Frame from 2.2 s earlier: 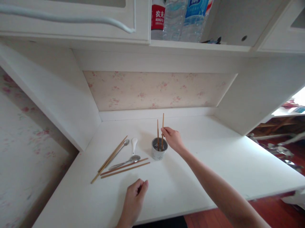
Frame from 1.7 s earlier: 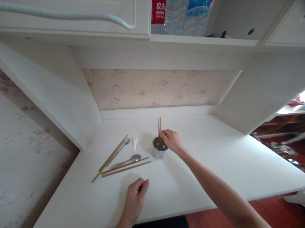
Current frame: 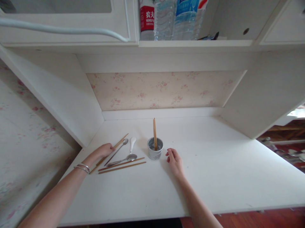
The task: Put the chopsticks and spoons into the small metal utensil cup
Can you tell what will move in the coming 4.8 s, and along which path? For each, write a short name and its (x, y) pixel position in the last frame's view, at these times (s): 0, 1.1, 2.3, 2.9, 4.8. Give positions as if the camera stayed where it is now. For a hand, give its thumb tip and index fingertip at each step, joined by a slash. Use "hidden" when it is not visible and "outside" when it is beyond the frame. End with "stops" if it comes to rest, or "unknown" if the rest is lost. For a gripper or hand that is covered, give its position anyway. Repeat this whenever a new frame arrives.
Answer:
wooden chopstick: (114, 147) (150, 127) (153, 131) (154, 133) hidden
wooden chopstick: (102, 161) (102, 161) (102, 161) (102, 161) (126, 130)
left hand: (115, 150)/(112, 152) (152, 131)/(152, 132) (155, 134)/(155, 136) (152, 135)/(153, 137) unknown
right hand: (169, 150)/(167, 152) (171, 149)/(168, 151) (170, 149)/(167, 152) (170, 149)/(167, 152) (125, 139)/(127, 130)

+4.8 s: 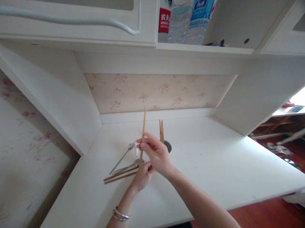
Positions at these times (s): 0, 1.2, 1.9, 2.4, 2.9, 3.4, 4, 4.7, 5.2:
small metal utensil cup: (167, 148) (167, 148) (167, 148) (167, 148) (167, 148) (165, 141) (163, 140) (167, 146) (172, 153)
wooden chopstick: (143, 134) (164, 135) hidden hidden hidden hidden hidden hidden hidden
wooden chopstick: (123, 177) (123, 177) (123, 177) (130, 173) (136, 164) (144, 138) (147, 139) (150, 139) (156, 139)
right hand: (142, 144)/(142, 134) (164, 136)/(162, 137) (176, 144)/(173, 146) (176, 147)/(174, 149) (177, 147)/(173, 149) (158, 136)/(167, 125) (153, 134)/(154, 133) (157, 139)/(155, 132) (165, 154)/(167, 146)

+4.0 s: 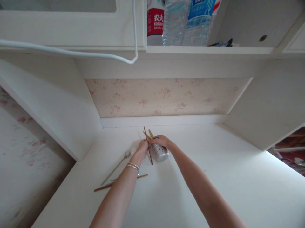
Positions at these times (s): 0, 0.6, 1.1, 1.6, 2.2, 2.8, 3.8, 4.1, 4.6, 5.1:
small metal utensil cup: (160, 151) (162, 160) (165, 168) (159, 171) (158, 179) (161, 172) (162, 176) (162, 177) (160, 180) (159, 180)
wooden chopstick: (148, 145) (151, 146) (158, 151) (152, 151) (156, 154) (147, 153) (153, 156) (154, 156) stops
left hand: (151, 137)/(150, 138) (151, 140)/(153, 141) (157, 155)/(160, 154) (152, 147)/(155, 148) (157, 148)/(160, 152) (147, 147)/(149, 151) unknown
right hand: (150, 142)/(153, 141) (153, 150)/(152, 142) (160, 170)/(163, 160) (154, 177)/(156, 160) (153, 179)/(157, 167) (154, 180)/(156, 166) (156, 182)/(172, 165) (156, 185)/(172, 168) (155, 190)/(168, 171) (155, 189)/(168, 170)

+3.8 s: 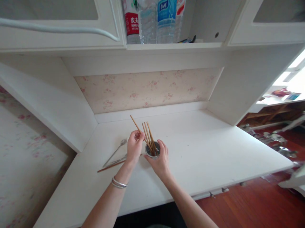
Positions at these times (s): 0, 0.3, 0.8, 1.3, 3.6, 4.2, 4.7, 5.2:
wooden chopstick: (117, 164) (117, 164) (117, 164) (117, 164) (114, 165) (111, 163) (151, 142) (164, 131)
right hand: (147, 155)/(159, 140) (148, 158)/(159, 143) (147, 161)/(156, 145) (147, 160)/(156, 145) (113, 162)/(115, 163) (115, 165)/(116, 165) (150, 140)/(154, 130) (162, 130)/(161, 131)

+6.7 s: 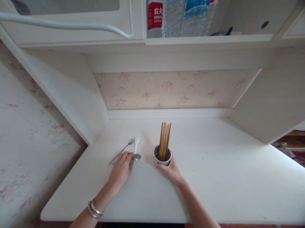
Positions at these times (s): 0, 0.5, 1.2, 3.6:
small metal utensil cup: (163, 156) (162, 158) (162, 157) (156, 157)
long thin metal spoon: (122, 151) (122, 151) (122, 151) (152, 141)
metal tablespoon: (132, 158) (135, 152) (157, 142) hidden
left hand: (133, 161)/(137, 156) (136, 154)/(137, 157) (160, 143)/(158, 145) (163, 163)/(159, 147)
right hand: (156, 165)/(161, 149) (156, 166)/(162, 149) (157, 165)/(162, 148) (149, 136)/(149, 140)

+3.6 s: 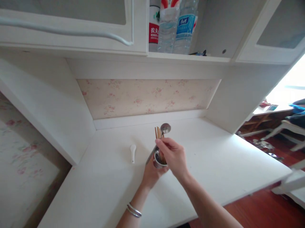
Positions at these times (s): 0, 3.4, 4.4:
small metal utensil cup: (160, 161) (167, 162) (166, 161)
long thin metal spoon: (156, 146) (172, 151) (172, 151)
white ceramic soup spoon: (133, 152) (164, 146) (165, 157)
left hand: (169, 165)/(162, 151) (165, 143)/(162, 143) (163, 160)/(158, 152)
right hand: (157, 141)/(156, 145) (163, 168)/(163, 151) (164, 167)/(170, 149)

